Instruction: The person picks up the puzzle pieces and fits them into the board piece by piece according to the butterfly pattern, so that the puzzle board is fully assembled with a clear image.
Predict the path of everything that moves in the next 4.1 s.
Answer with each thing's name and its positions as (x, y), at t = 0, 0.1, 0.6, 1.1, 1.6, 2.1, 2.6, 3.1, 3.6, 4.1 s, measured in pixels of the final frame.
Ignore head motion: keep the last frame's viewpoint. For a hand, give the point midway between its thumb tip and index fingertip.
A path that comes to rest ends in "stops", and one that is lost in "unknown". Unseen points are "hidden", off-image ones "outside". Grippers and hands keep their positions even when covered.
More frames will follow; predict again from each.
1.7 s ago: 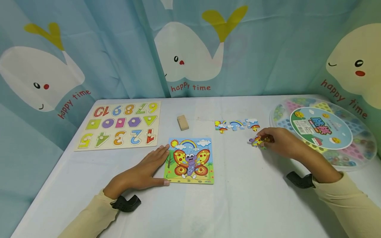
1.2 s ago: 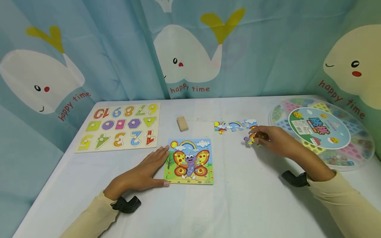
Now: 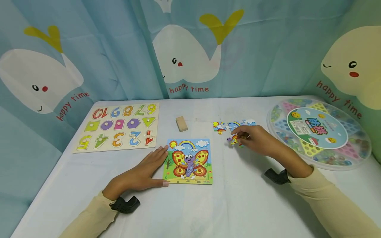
butterfly face puzzle piece: (234, 141) (232, 141) (226, 141) (216, 144) (212, 146) (202, 151) (194, 155) (193, 158) stops
right hand: (243, 138) (242, 138) (235, 139) (227, 142) (221, 145) (212, 148) (206, 153) (203, 155) stops

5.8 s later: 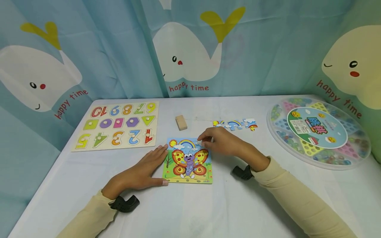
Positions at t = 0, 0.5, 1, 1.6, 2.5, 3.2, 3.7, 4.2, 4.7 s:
sun puzzle piece: (218, 124) (218, 124) (218, 124) (218, 125) (217, 126) (218, 130) (220, 130) (213, 127) (203, 130)
right hand: (208, 143) (220, 133) (224, 129) (224, 124) (222, 127) (225, 126) (226, 125) (219, 122) (209, 124)

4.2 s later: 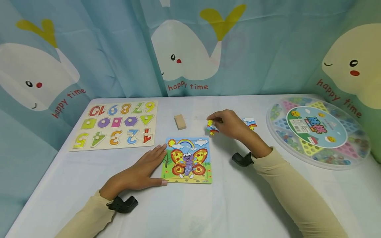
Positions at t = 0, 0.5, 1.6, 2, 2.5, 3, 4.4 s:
sun puzzle piece: (212, 127) (202, 130) (175, 140) (173, 144) stops
right hand: (218, 121) (208, 124) (183, 134) (178, 138) (176, 143) (178, 143) (179, 146)

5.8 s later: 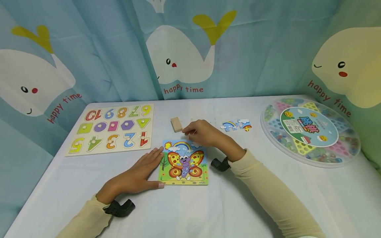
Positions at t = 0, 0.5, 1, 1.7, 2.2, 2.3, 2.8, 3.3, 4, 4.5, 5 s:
rainbow puzzle piece: (228, 126) (228, 126) (228, 125) (227, 125) (227, 125) (227, 125) (227, 126) (229, 126) (228, 125) (220, 127) (212, 130)
right hand: (193, 135) (204, 130) (221, 129) (236, 123) (236, 124) (236, 124) (236, 125) (240, 122) (237, 122) (230, 124) (222, 126)

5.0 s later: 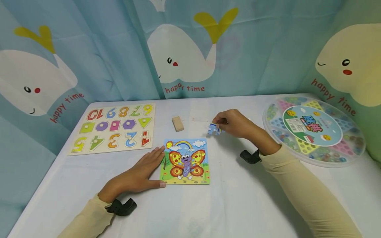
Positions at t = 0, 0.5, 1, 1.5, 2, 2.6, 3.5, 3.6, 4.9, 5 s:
rainbow puzzle piece: (214, 130) (204, 134) (194, 138) (186, 144) (183, 146) stops
right hand: (223, 126) (213, 130) (202, 134) (193, 139) (190, 144) stops

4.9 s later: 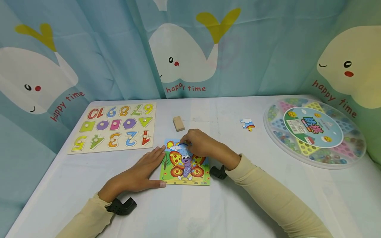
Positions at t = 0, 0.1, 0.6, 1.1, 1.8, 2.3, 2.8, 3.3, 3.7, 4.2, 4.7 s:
right hand: (190, 146) (191, 146) (192, 143) (202, 136) (226, 129) (241, 124) (251, 122) (252, 122) (251, 123) (255, 123) (258, 121)

